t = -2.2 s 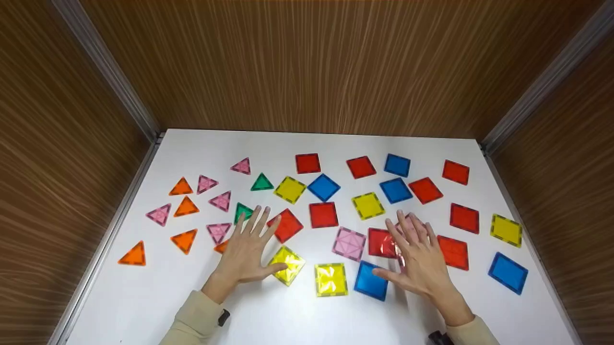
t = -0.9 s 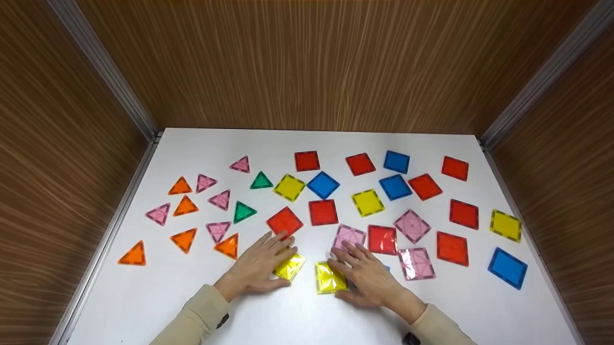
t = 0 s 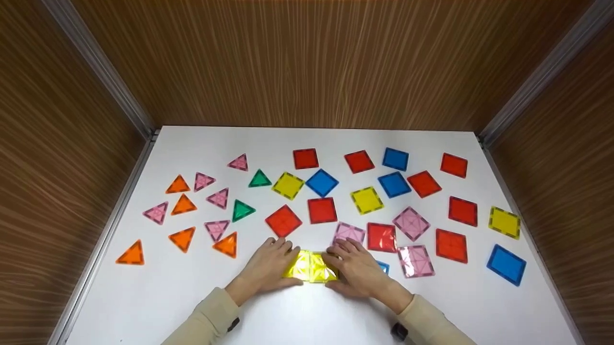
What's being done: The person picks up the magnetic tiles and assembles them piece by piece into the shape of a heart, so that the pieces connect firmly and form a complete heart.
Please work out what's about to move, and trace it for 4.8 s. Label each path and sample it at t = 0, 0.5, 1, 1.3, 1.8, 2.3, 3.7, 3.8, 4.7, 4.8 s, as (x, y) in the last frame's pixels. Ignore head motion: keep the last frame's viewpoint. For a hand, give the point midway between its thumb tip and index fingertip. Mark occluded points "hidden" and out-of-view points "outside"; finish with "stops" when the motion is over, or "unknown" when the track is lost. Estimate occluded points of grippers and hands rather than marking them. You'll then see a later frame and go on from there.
yellow square tile: (296, 265) (289, 255) stops
yellow square tile: (324, 267) (324, 267) (324, 267) (321, 264) (317, 263) (317, 258) stops
red square tile: (283, 221) (284, 222) (285, 222) (285, 226) (288, 233) (288, 233) (287, 228) stops
red square tile: (322, 210) (322, 210) (322, 210) (322, 210) (322, 210) (322, 210) (314, 228) stops
left hand: (307, 262) (290, 229) (291, 224) (292, 229) (294, 237) (289, 244) (289, 238) (289, 237) (302, 189) (304, 187)
right hand: (327, 267) (330, 268) (331, 267) (328, 264) (326, 259) (333, 218) (323, 235) (324, 239) stops

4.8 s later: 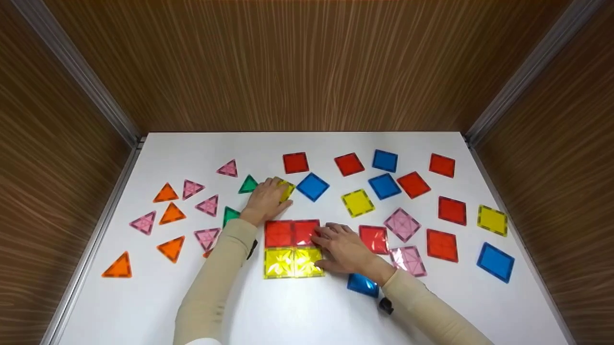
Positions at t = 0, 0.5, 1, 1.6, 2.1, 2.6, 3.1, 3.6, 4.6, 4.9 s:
yellow square tile: (280, 190) (280, 189) (279, 189) (274, 185) (268, 185) (257, 200) (257, 230) (263, 227) stops
left hand: (295, 191) (295, 189) (290, 189) (279, 184) (272, 181) (259, 192) (258, 218) (270, 220) stops

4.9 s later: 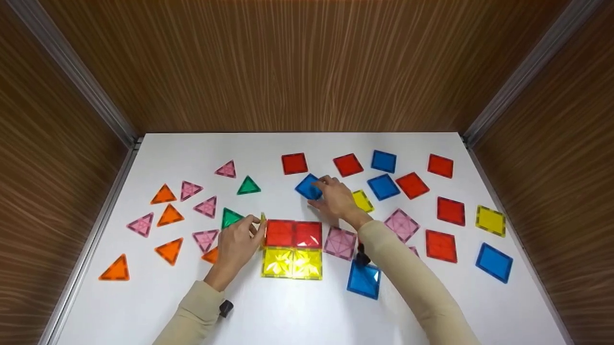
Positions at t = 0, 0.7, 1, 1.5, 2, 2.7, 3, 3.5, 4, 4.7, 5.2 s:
blue square tile: (311, 188) (308, 192) (300, 200) (279, 214) stops
red square tile: (295, 164) (295, 164) (295, 164) (295, 164) (295, 164) (295, 164) (294, 163) (307, 174) (313, 187) (316, 191) (318, 205)
right hand: (314, 191) (312, 193) (305, 198) (287, 208) (286, 208) (301, 184) (303, 181) (310, 194) (316, 195) (319, 193) (323, 200)

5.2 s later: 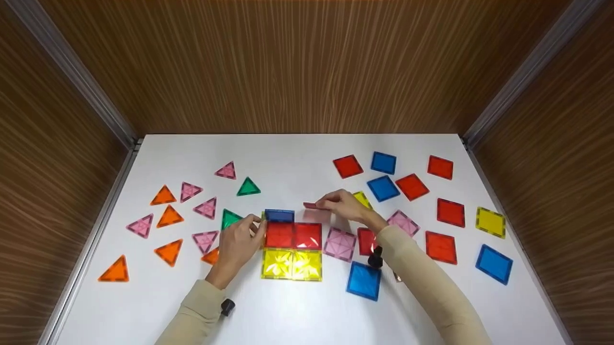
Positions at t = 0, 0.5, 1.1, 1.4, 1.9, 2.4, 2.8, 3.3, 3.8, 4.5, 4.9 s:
yellow square tile: (263, 229) (263, 229) (261, 230) (261, 230) (260, 231) (260, 231) (260, 231) (260, 231) (260, 233) (258, 247) (258, 250)
red square tile: (318, 206) (307, 218) (302, 221) stops
pink square tile: (340, 244) (340, 244) (340, 244) (340, 244) (338, 244) (337, 242) (332, 237) (326, 231) (323, 226) (316, 219) (316, 219)
left hand: (269, 222) (269, 221) (274, 209) (274, 210) (275, 210) (275, 210) (274, 210) (274, 210) (274, 211) (269, 218) (276, 215)
right hand: (323, 202) (313, 209) (323, 213) (337, 231) (334, 244) (334, 243) (333, 230) (329, 220) (327, 215) (328, 212) (353, 250)

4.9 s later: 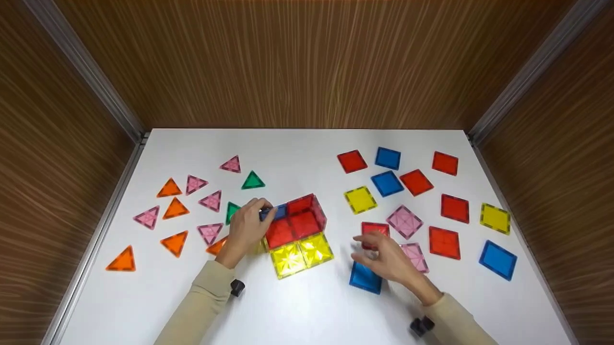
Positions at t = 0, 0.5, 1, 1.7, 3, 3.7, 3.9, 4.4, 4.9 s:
yellow square tile: (289, 261) (289, 261) (289, 261) (289, 261) (302, 255) (307, 254) (308, 253) (313, 246) (314, 246)
yellow square tile: (317, 250) (317, 250) (317, 250) (317, 250) (320, 232) (319, 229) (318, 227) (313, 219) (313, 219)
red square tile: (305, 225) (305, 225) (305, 225) (305, 225) (298, 217) (295, 217) (294, 217) (285, 220) (285, 219)
yellow square tile: (262, 241) (262, 241) (262, 241) (262, 241) (272, 249) (273, 250) (275, 251) (284, 257) (284, 257)
blue square tile: (275, 213) (275, 212) (275, 212) (275, 213) (268, 220) (268, 225) (268, 227) (267, 238) (268, 238)
red square tile: (300, 204) (300, 204) (300, 204) (300, 204) (284, 202) (283, 203) (281, 204) (270, 211) (271, 210)
pink square tile: (319, 212) (319, 212) (319, 212) (319, 212) (305, 199) (301, 197) (298, 197) (286, 199) (285, 199)
blue square tile: (366, 275) (365, 271) (361, 265) (335, 242) (328, 213) (326, 209) (324, 206) (313, 199) (313, 199)
right hand: (356, 244) (360, 270) (356, 263) (335, 228) (337, 208) (345, 206) (343, 201) (332, 191) (359, 221)

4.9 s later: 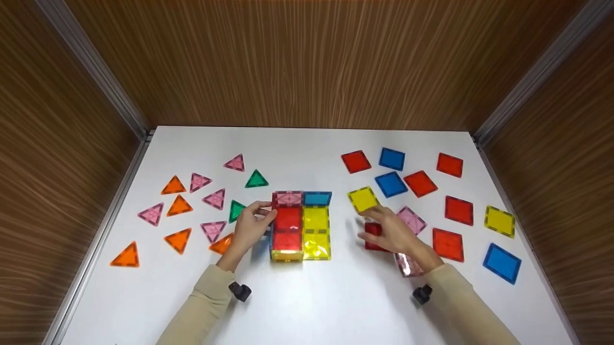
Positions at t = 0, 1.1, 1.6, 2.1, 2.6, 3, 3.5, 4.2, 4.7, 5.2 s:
red square tile: (378, 237) (364, 237) (345, 240) (337, 214) (331, 212) stops
yellow square tile: (364, 199) (364, 199) (364, 199) (364, 199) (364, 199) (362, 197) (361, 198) (357, 216) (346, 241) (334, 240)
right hand: (362, 222) (361, 229) (345, 224) (342, 201) (337, 197) (356, 191) (362, 193) (359, 209) (351, 231) (339, 231)

